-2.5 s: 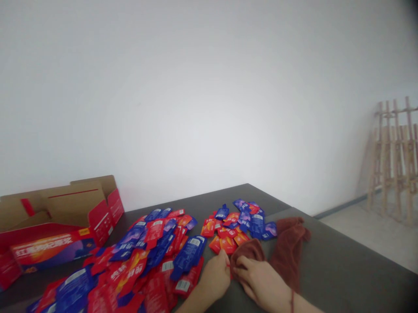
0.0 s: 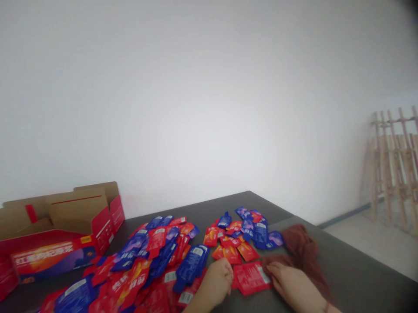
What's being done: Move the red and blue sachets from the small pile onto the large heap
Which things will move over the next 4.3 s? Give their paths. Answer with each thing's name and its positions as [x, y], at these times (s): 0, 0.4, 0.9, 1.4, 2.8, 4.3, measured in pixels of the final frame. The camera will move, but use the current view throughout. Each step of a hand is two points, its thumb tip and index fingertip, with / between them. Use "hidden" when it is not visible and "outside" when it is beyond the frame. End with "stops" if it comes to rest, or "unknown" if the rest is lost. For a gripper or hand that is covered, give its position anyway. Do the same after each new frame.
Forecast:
red sachet: [251, 277] [252, 277] [250, 283] [252, 283] [156, 252] [153, 264]
red sachet: [231, 255] [231, 255] [231, 255] [231, 255] [231, 255] [233, 268]
left hand: [228, 275]/[232, 276] [241, 289]/[240, 289] [241, 293]/[239, 297] [239, 290]/[237, 294] [146, 226]/[146, 231] [258, 273]/[256, 274]
right hand: [274, 275]/[265, 276] [268, 273]/[253, 262] [262, 277]/[253, 277] [273, 290]/[257, 283] [273, 274]/[263, 273] [271, 277]/[264, 282]

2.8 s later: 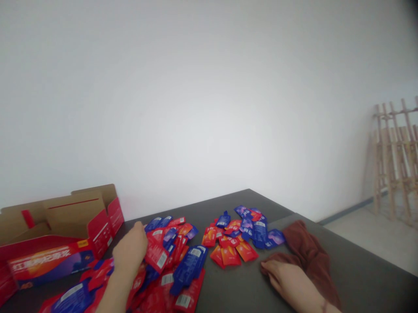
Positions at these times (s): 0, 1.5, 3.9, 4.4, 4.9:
brown cloth: [307, 257] [308, 260] [296, 266] [296, 268] [299, 270]
red sachet: [155, 254] [151, 266] stops
red sachet: [230, 256] [232, 269] hidden [239, 274] [242, 270]
left hand: [142, 229]/[143, 233] [257, 274]/[255, 274] unknown
right hand: [273, 274]/[262, 273] [270, 277]/[263, 283] [253, 281]/[242, 274] [254, 293]/[239, 285] [260, 295]/[244, 283]

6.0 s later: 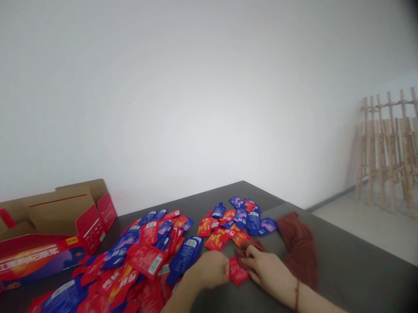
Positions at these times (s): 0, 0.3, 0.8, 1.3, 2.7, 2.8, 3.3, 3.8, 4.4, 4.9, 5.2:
brown cloth: [295, 249] [290, 251] [302, 252] [294, 253] [305, 246] [307, 247] [299, 250] stops
red sachet: [144, 259] [144, 259] [144, 259] [144, 259] [144, 259] [144, 259] [144, 259] [144, 259] [163, 279] [172, 288] [172, 288]
red sachet: [238, 270] [232, 274] [239, 266] [236, 268] [259, 257] [256, 259] [242, 264] hidden hidden [148, 234] [148, 234]
red sachet: [217, 240] [217, 240] [217, 240] [217, 240] [217, 240] [217, 240] [217, 240] [217, 240] [217, 240] [230, 258] [231, 258]
left hand: [225, 276]/[225, 280] [225, 278]/[227, 266] [222, 279]/[227, 263] [222, 280]/[228, 264] [247, 274]/[248, 262] [246, 275]/[244, 260] [248, 276]/[244, 263] [213, 239]/[214, 243] [166, 237]/[168, 229] [229, 257]/[224, 242] [227, 259]/[226, 241]
right hand: [249, 270]/[245, 272] [242, 275]/[238, 277] [261, 272]/[254, 276] [248, 266]/[242, 269] [274, 244]/[269, 249] [271, 246]/[265, 251] [250, 255]/[243, 258] [259, 252]/[256, 257] [259, 252]/[255, 258] [249, 263]/[243, 269] [249, 262]/[241, 267]

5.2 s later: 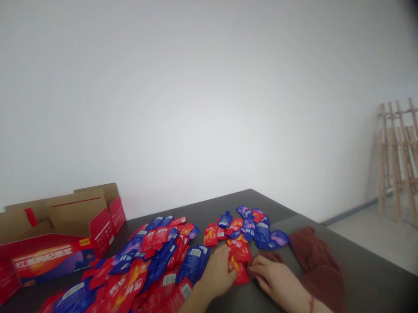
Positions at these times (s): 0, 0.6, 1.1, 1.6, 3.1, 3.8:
brown cloth: [314, 265] [316, 266] [312, 268] [304, 269] [312, 272] [316, 271]
red sachet: [239, 271] [251, 290] [239, 273] [233, 280] [240, 277] [244, 274]
left hand: [234, 271]/[233, 251] [236, 298]/[232, 266] [232, 279]/[230, 276] [229, 283]/[228, 282] [232, 283]/[227, 279] [229, 283]/[227, 278]
right hand: [258, 277]/[249, 282] [261, 271]/[250, 269] [256, 267]/[251, 267] [239, 275]/[237, 282] [260, 277]/[251, 279] [273, 285]/[266, 291]

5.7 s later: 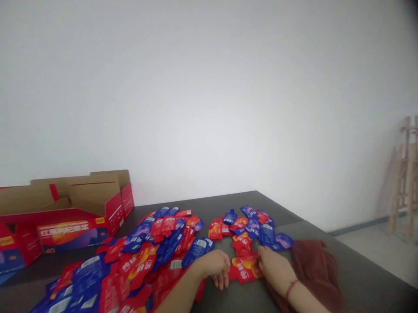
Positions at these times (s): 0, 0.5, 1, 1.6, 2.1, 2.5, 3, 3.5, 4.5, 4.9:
brown cloth: [313, 276] [310, 276] [303, 273] [316, 272] [317, 278] [307, 277] [314, 277] [317, 272] [313, 278] [314, 277]
red sachet: hidden [241, 271] [231, 275] [244, 252] [247, 271] [236, 265] [241, 272] [248, 272] [241, 271] [244, 267]
right hand: [265, 260]/[259, 260] [253, 258]/[249, 263] [240, 278]/[233, 283] [279, 253]/[273, 253] [262, 267]/[256, 268] [243, 281]/[237, 285] [253, 270]/[248, 274] [262, 266]/[258, 271] [249, 271]/[245, 273] [252, 277]/[247, 274]

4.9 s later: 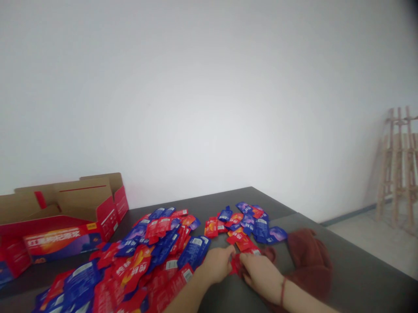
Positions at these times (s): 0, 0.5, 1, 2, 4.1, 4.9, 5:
red sachet: [239, 262] [241, 265] [246, 261] hidden [193, 243] stops
red sachet: [211, 228] [211, 228] [211, 228] [211, 228] [224, 250] [249, 266] [245, 258]
left hand: [228, 265]/[233, 259] [228, 266]/[234, 259] [232, 264]/[234, 261] [192, 226]/[192, 227] [249, 243]/[247, 244] [234, 279]/[230, 257] [235, 276]/[231, 264]
right hand: [247, 271]/[242, 268] [251, 255]/[248, 256] [262, 253]/[260, 255] [261, 253]/[260, 254] [261, 252]/[261, 254] [258, 248]/[257, 251] [259, 243]/[258, 246]

